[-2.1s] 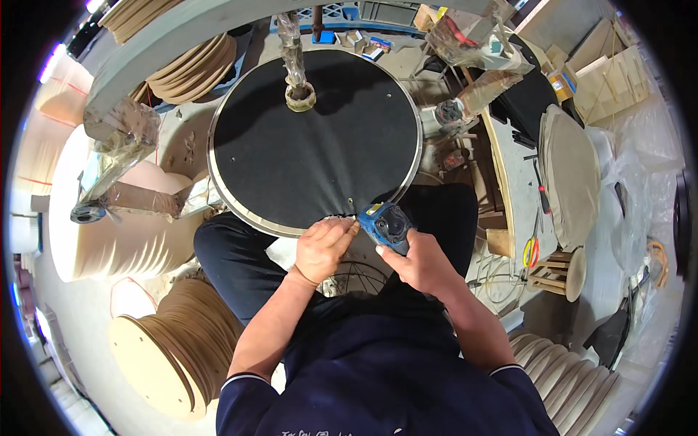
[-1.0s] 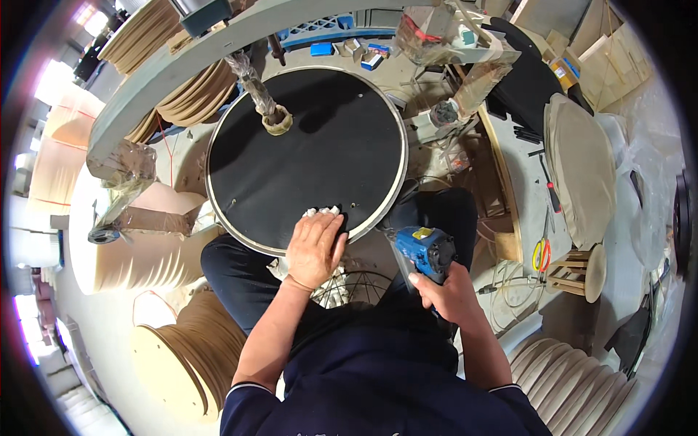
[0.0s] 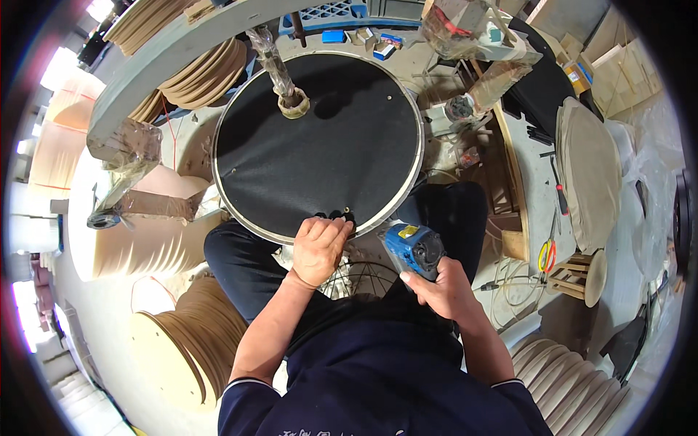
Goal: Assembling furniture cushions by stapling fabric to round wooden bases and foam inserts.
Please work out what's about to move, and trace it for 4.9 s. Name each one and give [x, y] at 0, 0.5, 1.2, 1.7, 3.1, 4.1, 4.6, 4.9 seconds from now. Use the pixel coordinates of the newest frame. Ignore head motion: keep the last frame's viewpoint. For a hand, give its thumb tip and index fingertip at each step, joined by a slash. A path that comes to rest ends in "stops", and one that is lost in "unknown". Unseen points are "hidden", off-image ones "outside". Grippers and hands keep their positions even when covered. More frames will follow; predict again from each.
blue pneumatic staple gun: [414, 249] [394, 234] [447, 231] [459, 241] [425, 247] [388, 223] [427, 231] [432, 236]
left hand: [344, 237]/[351, 223] [348, 243]/[352, 228] [372, 231]/[374, 220] [338, 207]/[343, 193] [340, 226]/[343, 214] [356, 235]/[357, 220] [369, 230]/[370, 215] [329, 231]/[327, 212]
right hand: [403, 275]/[412, 276] [386, 259]/[393, 258] [435, 244]/[431, 242] [447, 256]/[446, 249] [414, 268]/[421, 275] [381, 248]/[388, 241] [415, 248]/[421, 253] [421, 255]/[426, 259]

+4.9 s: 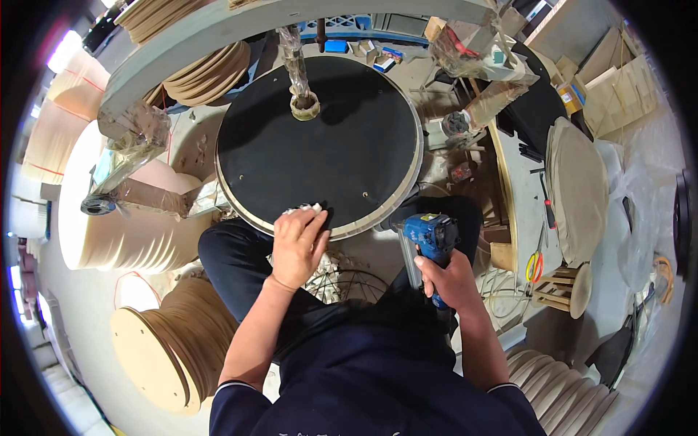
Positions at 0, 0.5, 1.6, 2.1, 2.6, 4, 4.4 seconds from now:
blue pneumatic staple gun: [429, 242] [420, 241] [424, 236] [418, 217] [410, 220] [399, 223] [409, 217]
left hand: [327, 234]/[328, 214] [313, 234]/[316, 222] [300, 244]/[305, 226] [301, 249]/[308, 232] [314, 247]/[320, 233] [361, 255]/[366, 240] [353, 248]/[356, 231]
right hand: [417, 260]/[422, 265] [409, 260]/[415, 263] [413, 255]/[419, 259] [409, 234]/[417, 241] [400, 238]/[409, 244] [392, 243]/[401, 246] [401, 233]/[410, 238]

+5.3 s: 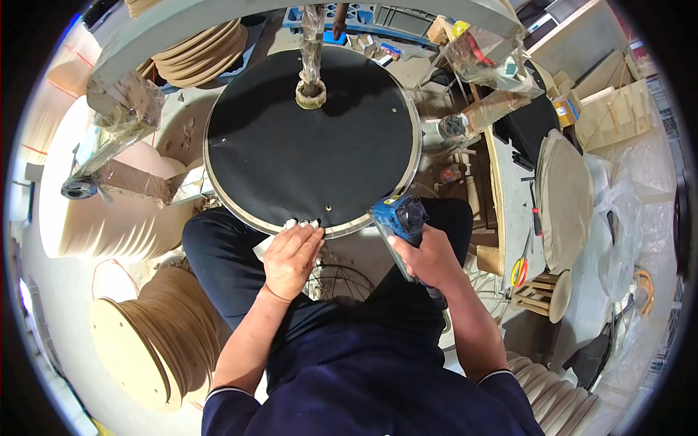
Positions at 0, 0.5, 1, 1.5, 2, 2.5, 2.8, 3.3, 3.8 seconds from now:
blue pneumatic staple gun: [400, 222] [395, 224] [415, 215] [419, 213] [414, 218] [403, 221] [398, 225] [390, 229] [399, 226]
left hand: [319, 242]/[321, 230] [332, 251]/[340, 233] [283, 233]/[288, 216] [281, 236]/[286, 224] [288, 245]/[293, 231] [307, 245]/[312, 233] [321, 249]/[325, 231] [342, 255]/[346, 228] [346, 259]/[356, 238]
right hand: [394, 239]/[402, 244] [389, 243]/[395, 246] [406, 227]/[412, 237] [411, 226]/[414, 233] [404, 233]/[410, 242] [394, 239]/[404, 248] [389, 244]/[398, 247] [382, 250]/[389, 250] [390, 244]/[399, 249]

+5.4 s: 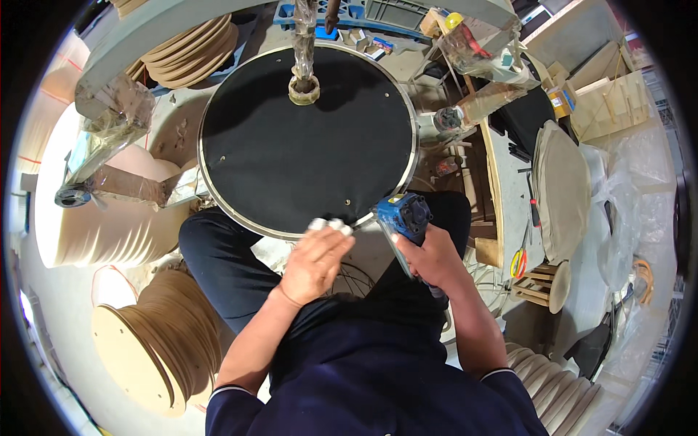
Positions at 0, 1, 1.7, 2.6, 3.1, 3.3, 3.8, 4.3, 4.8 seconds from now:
blue pneumatic staple gun: [404, 220] [424, 211] [406, 221] [397, 226] [404, 222] [412, 217] [407, 218] stops
left hand: [335, 260]/[351, 240] [288, 241]/[294, 228] [294, 250]/[304, 232] [336, 253]/[345, 225] [345, 259]/[362, 231] [311, 239]/[315, 219] [317, 239]/[320, 225] [328, 248]/[336, 232] [338, 251]/[343, 246]
right hand: [396, 237]/[405, 247] [415, 221]/[422, 234] [398, 240]/[408, 246] [388, 246]/[397, 248] [396, 241]/[403, 243] [402, 233]/[409, 238] [399, 237]/[408, 246] stops

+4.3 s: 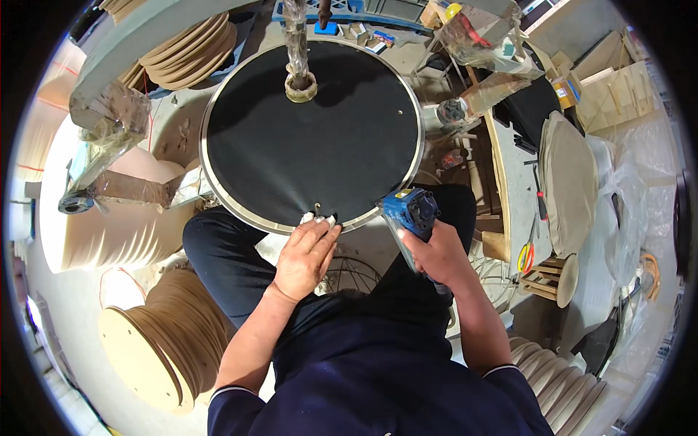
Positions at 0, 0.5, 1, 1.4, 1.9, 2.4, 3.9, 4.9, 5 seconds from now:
left hand: [331, 246]/[338, 229] [341, 249]/[345, 243] [288, 227]/[293, 213] [280, 225]/[287, 212] [288, 229]/[294, 214] [279, 222]/[281, 212] [314, 241]/[321, 224] [351, 244]/[360, 218] [352, 244]/[361, 218]
right hand: [401, 235]/[409, 240] [399, 234]/[408, 243] [413, 223]/[422, 234] [415, 228]/[421, 238] [405, 237]/[411, 241] [401, 241]/[409, 248] [396, 234]/[404, 237] [399, 234]/[409, 239] [405, 232]/[413, 240]

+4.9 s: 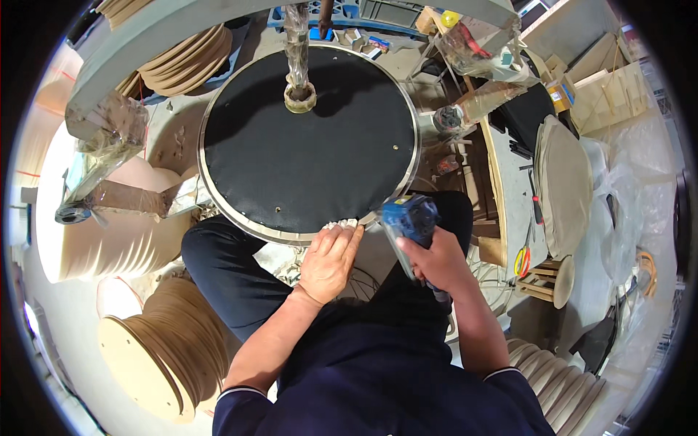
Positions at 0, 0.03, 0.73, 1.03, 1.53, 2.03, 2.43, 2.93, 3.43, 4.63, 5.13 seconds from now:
blue pneumatic staple gun: [410, 221] [416, 221] [405, 220] [401, 219] [402, 219] [400, 220] [492, 222] [519, 224] [519, 205] [524, 214] [524, 214]
round cushion with black fabric backing: [309, 143] [310, 142] [311, 142] [309, 143] [309, 142] [309, 142] [324, 138] [317, 136] [318, 137] [312, 150] [317, 145]
left hand: [351, 253]/[359, 227] [352, 253]/[361, 227] [362, 253]/[370, 239] [366, 248]/[374, 237] [305, 247]/[303, 230] [323, 251]/[322, 232] [327, 250]/[331, 231] [315, 254]/[317, 234] [310, 257]/[313, 238] [240, 154]/[218, 147] [244, 145]/[222, 139]
right hand: [398, 242]/[408, 247] [404, 240]/[413, 248] [396, 241]/[405, 246] [396, 238]/[404, 240] [396, 238]/[403, 242] [394, 240]/[401, 244] [477, 226]/[478, 239] [511, 233]/[518, 225] [507, 218]/[522, 208] [396, 99]/[405, 93] [403, 83]/[408, 91]

